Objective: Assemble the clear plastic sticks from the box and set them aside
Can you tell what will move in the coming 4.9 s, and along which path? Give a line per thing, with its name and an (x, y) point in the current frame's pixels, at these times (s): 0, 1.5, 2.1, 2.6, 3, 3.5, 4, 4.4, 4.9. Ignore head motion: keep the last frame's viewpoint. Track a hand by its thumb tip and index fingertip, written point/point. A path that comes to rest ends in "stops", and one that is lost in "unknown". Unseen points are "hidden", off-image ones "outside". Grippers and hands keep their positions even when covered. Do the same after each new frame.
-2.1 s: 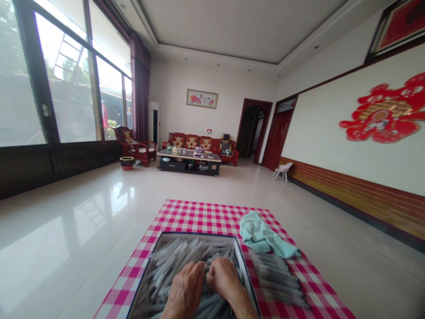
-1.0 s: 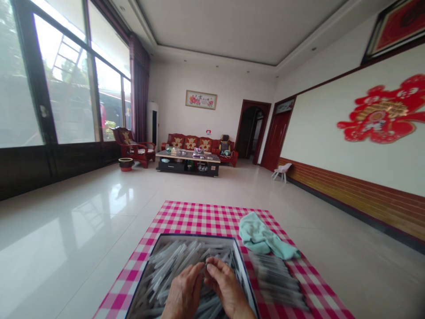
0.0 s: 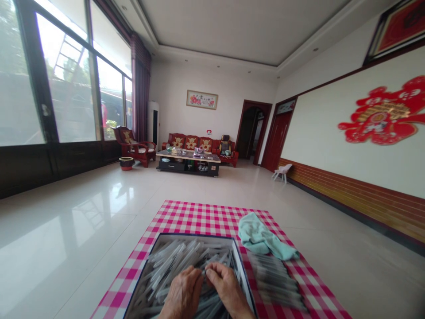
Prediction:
clear plastic pen stick: (203, 272) (204, 278) (204, 279) (205, 279) (206, 279) (204, 278) (201, 265) (193, 268) (181, 255)
left hand: (201, 274)/(201, 287) (202, 281)/(202, 295) (202, 281)/(202, 294) (202, 282)/(202, 295) (203, 283)/(202, 296) (202, 283)/(203, 296) (194, 267)/(197, 273) (190, 256)/(189, 271) (186, 258)/(187, 256)
right hand: (207, 269)/(205, 272) (208, 270)/(210, 285) (209, 270)/(210, 286) (211, 270)/(211, 286) (211, 266)/(211, 286) (209, 269)/(212, 289) (216, 260)/(213, 280) (204, 270)/(203, 295) (215, 265)/(210, 268)

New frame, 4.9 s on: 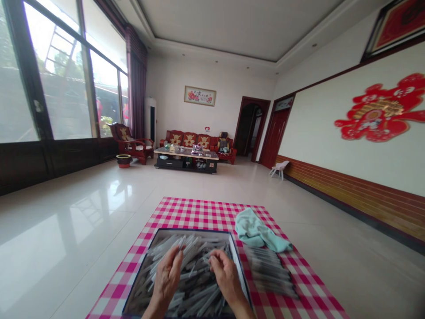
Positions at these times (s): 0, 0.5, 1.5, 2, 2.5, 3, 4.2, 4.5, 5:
clear plastic pen stick: (179, 248) (180, 253) (178, 253) (178, 252) (180, 251) (196, 252) (199, 262) stops
left hand: (184, 251)/(185, 249) (184, 253)/(185, 257) (182, 251)/(183, 255) (181, 252)/(183, 255) (182, 251)/(184, 255) (191, 260)/(196, 252) (195, 265)/(196, 278) (194, 265)/(197, 273) (192, 268)/(196, 271)
right hand: (212, 257)/(207, 260) (214, 291)/(201, 296) (209, 276)/(198, 278) (200, 264)/(197, 271) (193, 267)/(189, 267) (208, 246)/(208, 240) (206, 253)/(204, 249) (204, 254)/(202, 252) (204, 254)/(203, 253)

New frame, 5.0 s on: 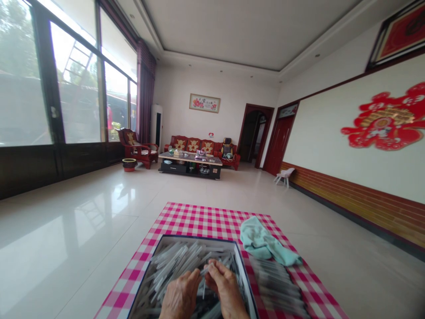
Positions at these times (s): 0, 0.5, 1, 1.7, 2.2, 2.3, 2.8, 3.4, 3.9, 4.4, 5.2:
clear plastic pen stick: (203, 273) (204, 273) (205, 275) (207, 272) (204, 272) (204, 272) (204, 273) (207, 268) (204, 275) (287, 287) outside
left hand: (196, 279)/(200, 282) (192, 280)/(199, 278) (192, 284)/(200, 278) (204, 271)/(208, 290) (205, 274)/(202, 292) (204, 275)/(201, 293) (193, 283)/(200, 285) (196, 278)/(200, 282) (199, 281)/(203, 280) (196, 274)/(200, 257) (195, 275)/(199, 263)
right hand: (210, 264)/(208, 263) (211, 265)/(209, 263) (212, 268)/(213, 272) (215, 263)/(209, 258) (214, 262)/(206, 259) (213, 262)/(207, 259) (212, 262)/(206, 262) (208, 267)/(210, 257) (211, 280)/(203, 280) (290, 287)/(283, 281) outside

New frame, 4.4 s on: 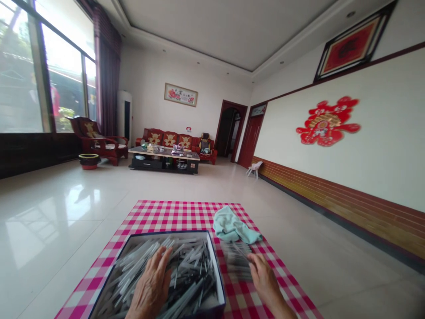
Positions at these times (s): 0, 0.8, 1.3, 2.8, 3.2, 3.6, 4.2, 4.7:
clear plastic pen stick: (248, 261) (254, 302) (245, 281) hidden hidden hidden hidden hidden
clear plastic pen stick: hidden hidden hidden (173, 281) (171, 271) (161, 264) stops
thin pen refill: hidden hidden hidden (175, 279) (174, 279) (176, 277) (186, 254) (191, 249)
left hand: (167, 267)/(171, 249) (166, 268)/(171, 256) (157, 263)/(162, 256) (168, 283)/(174, 279) (165, 279)/(172, 270) (157, 274)/(163, 264) (157, 271)/(163, 268) (159, 275)/(166, 265)
right hand: (251, 260)/(246, 257) (257, 303)/(250, 296) (243, 279)/(235, 281) (187, 279)/(179, 280) (175, 266)/(175, 264) (183, 266)/(175, 270) (186, 253)/(181, 252) (198, 246)/(196, 244)

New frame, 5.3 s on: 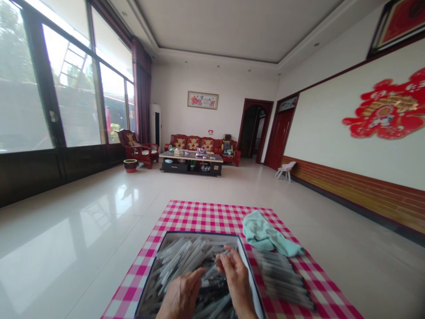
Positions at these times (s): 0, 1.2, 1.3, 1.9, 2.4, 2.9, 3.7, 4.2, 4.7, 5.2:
clear plastic pen stick: (201, 270) (189, 259) (189, 259) (191, 261) (197, 261) (198, 267) (198, 272) (198, 275) stops
left hand: (199, 280)/(206, 272) (191, 265)/(194, 257) (191, 265)/(194, 257) (192, 266)/(195, 258) (194, 272)/(199, 265) (195, 273)/(201, 266) (198, 274)/(197, 289) (199, 275)/(199, 292) (200, 275)/(199, 293) (197, 279)/(197, 291)
right hand: (224, 252)/(224, 247) (200, 273)/(200, 265) (199, 272)/(200, 264) (205, 263)/(202, 265) (204, 266)/(203, 262) (203, 265)/(201, 261) (203, 268)/(199, 266) (202, 264)/(204, 277) (202, 265)/(204, 277) (202, 261)/(205, 281)

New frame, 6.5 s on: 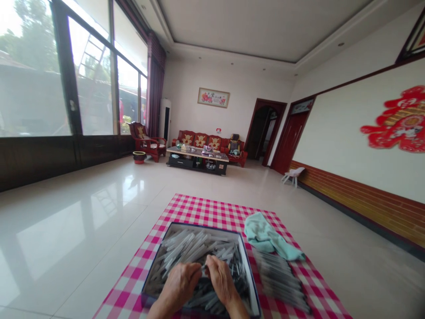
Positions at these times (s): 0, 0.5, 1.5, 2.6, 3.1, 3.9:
clear plastic pen stick: (203, 267) (202, 268) (195, 257) (187, 247) (183, 251) (180, 250)
left hand: (198, 270)/(197, 281) (199, 271)/(198, 282) (187, 245)/(188, 255) (185, 252)/(186, 249) (182, 255)/(184, 252) (178, 255)/(180, 252)
right hand: (209, 255)/(208, 272) (206, 257)/(208, 275) (205, 253)/(203, 277) (239, 250)/(235, 248) (216, 268)/(206, 263) (225, 265)/(218, 265)

